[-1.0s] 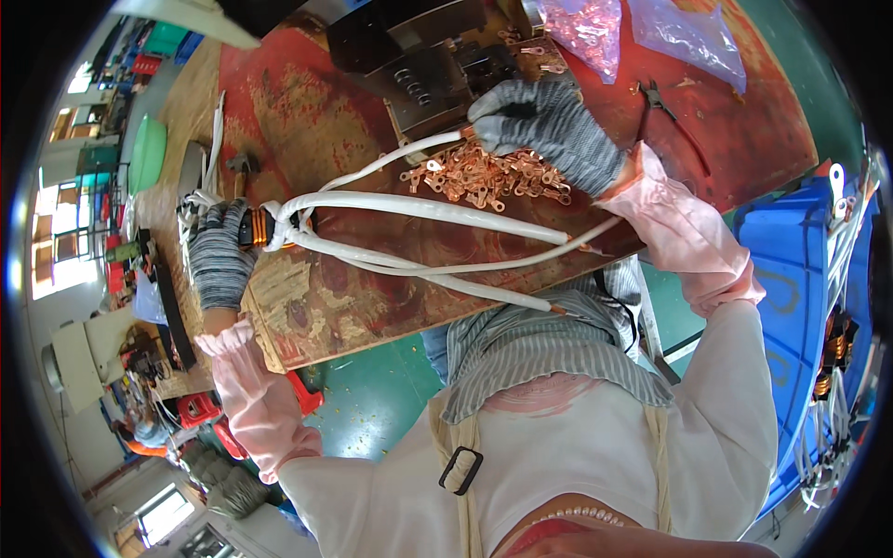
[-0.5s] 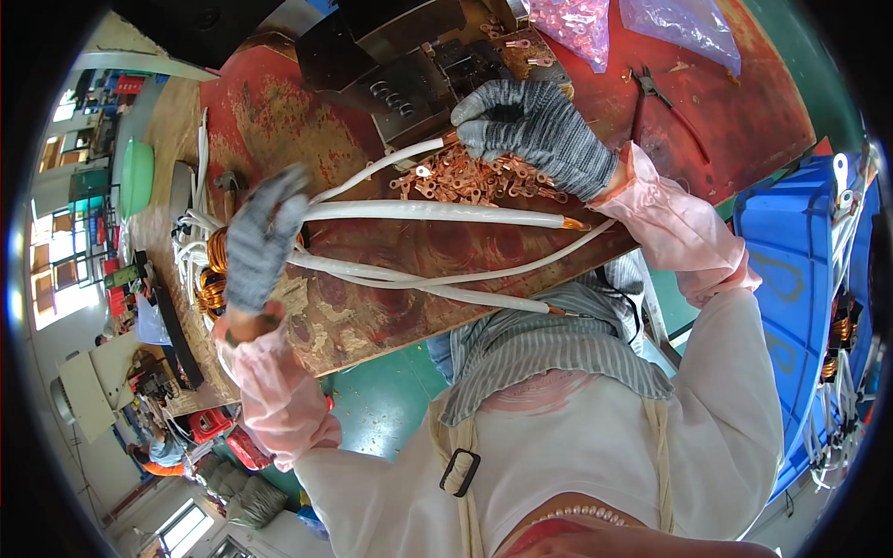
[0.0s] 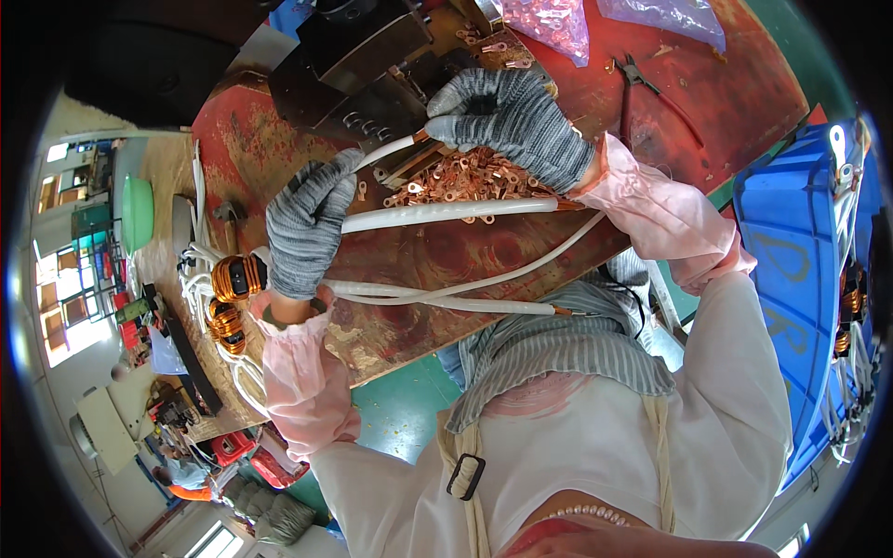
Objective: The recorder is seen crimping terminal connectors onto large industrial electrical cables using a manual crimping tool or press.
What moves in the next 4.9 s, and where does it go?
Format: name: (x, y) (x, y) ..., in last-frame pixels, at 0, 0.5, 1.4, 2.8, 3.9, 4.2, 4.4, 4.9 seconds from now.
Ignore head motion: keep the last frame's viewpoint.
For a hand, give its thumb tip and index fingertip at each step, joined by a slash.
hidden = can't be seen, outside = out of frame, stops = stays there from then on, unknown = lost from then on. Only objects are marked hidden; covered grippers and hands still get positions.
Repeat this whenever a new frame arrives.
copper coil with white cables: (239, 276) (246, 260) (256, 258) (257, 270) (236, 296) (269, 313) (259, 326) (279, 300)
left hand: (352, 183)/(354, 160) (345, 171)/(339, 154) (330, 174)/(328, 156) (349, 180)/(352, 159) (300, 235)/(283, 227) (317, 313)/(295, 300) (301, 291)/(284, 281) (225, 279)/(225, 271)
right hand: (439, 133)/(435, 114) (448, 107)/(440, 92) (434, 93)/(427, 92) (416, 151)/(430, 163) (602, 299)/(599, 275) (607, 274)/(600, 252) (612, 307)/(604, 293) (594, 301)/(587, 289)

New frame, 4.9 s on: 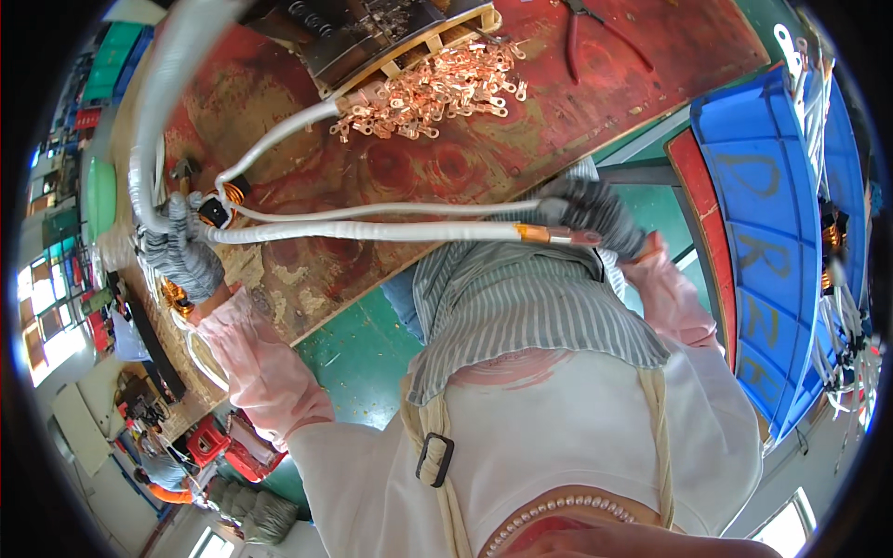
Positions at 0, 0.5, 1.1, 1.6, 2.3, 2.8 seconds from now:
copper coil with white cables: (219, 209) (226, 246) (233, 244) (223, 290) (207, 312) (223, 276)
left hand: (174, 205)/(175, 200) (298, 266)/(288, 253) (218, 267)/(209, 218) (191, 309)/(184, 286) (436, 191)/(426, 147) (470, 178)/(471, 148)
right hand: (550, 221)/(542, 211) (531, 65)/(517, 47) (582, 147)/(587, 139) (578, 137)/(583, 126) (496, 147)/(504, 134) (534, 108)/(523, 97)

